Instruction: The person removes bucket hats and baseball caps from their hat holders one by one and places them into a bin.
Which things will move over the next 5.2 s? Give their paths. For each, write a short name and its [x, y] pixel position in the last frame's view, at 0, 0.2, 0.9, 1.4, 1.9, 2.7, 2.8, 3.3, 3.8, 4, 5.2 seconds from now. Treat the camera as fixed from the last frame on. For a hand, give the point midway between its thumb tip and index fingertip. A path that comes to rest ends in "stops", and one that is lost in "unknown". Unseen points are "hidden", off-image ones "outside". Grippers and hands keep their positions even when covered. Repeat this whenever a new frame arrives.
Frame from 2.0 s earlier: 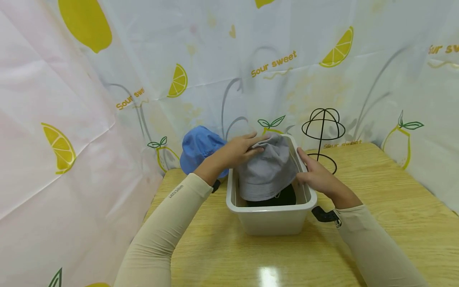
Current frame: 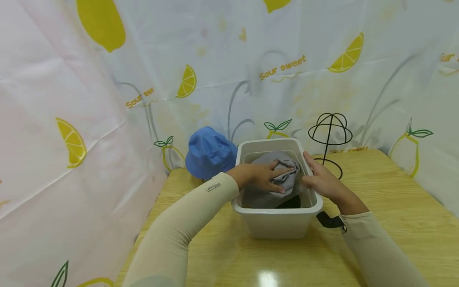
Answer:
left hand: [287, 180] [287, 182] [286, 180] [286, 176] [283, 166] [258, 143] [254, 141] [237, 131] [223, 126] [218, 124] [201, 131]

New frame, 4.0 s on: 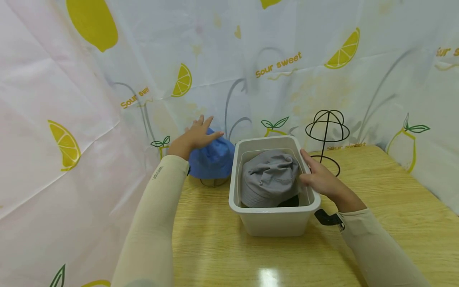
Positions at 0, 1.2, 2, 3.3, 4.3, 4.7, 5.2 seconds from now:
blue bucket hat: [212, 156] [212, 155] [212, 154] [211, 149] [212, 137] [210, 134] [215, 135]
left hand: [214, 123] [198, 131] [197, 124] [199, 114] [198, 101] [193, 98] [199, 99]

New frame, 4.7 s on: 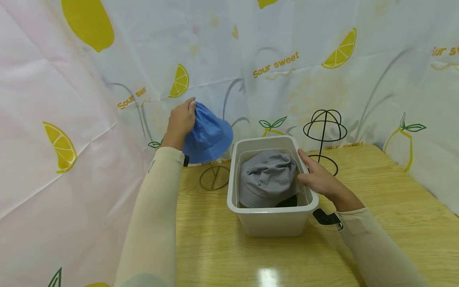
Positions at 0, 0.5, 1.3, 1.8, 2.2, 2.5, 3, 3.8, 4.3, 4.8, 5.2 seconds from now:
blue bucket hat: [207, 135] [213, 135] [214, 135] [204, 135] [202, 132] [203, 130] [196, 136] [181, 133] [177, 127] [177, 120] [181, 115]
left hand: [190, 98] [197, 99] [196, 99] [182, 101] [179, 98] [179, 97] [169, 102] [149, 101] [143, 94] [141, 85] [150, 77]

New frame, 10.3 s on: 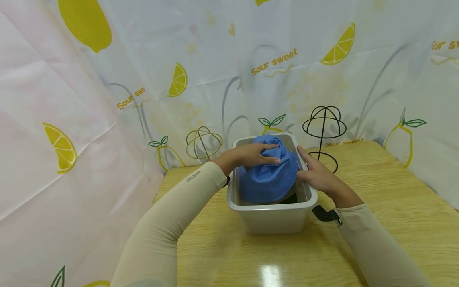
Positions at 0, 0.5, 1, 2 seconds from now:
blue bucket hat: [269, 171] [269, 173] [270, 176] [271, 181]
left hand: [277, 154] [281, 162] [284, 170] [284, 180]

